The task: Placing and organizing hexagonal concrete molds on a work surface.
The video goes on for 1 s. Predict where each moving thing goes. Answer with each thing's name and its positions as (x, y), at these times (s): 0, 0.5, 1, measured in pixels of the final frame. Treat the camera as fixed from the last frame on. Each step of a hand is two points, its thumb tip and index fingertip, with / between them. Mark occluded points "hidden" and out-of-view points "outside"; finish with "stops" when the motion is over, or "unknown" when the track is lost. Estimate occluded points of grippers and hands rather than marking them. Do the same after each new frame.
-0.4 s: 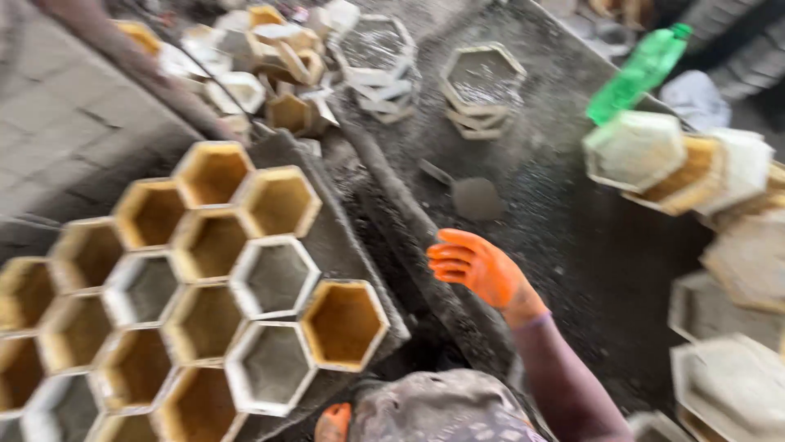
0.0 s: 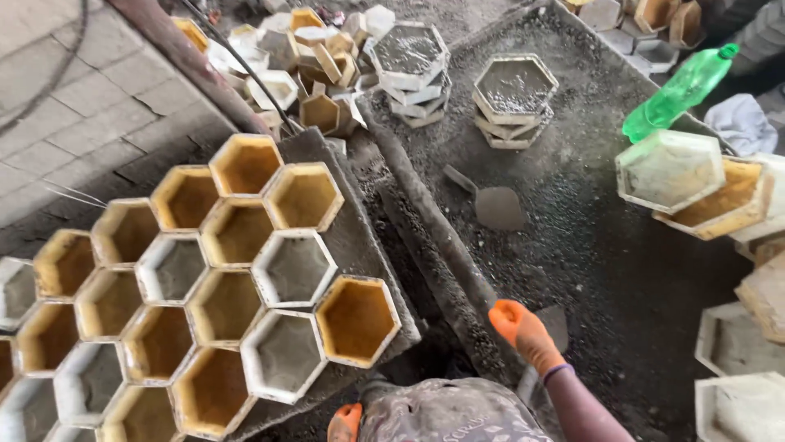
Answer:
left hand: (360, 400)/(358, 404) (365, 396)/(363, 400) (369, 414)/(367, 412)
right hand: (493, 314)/(499, 305) (500, 357)/(508, 345) (494, 376)/(505, 381)

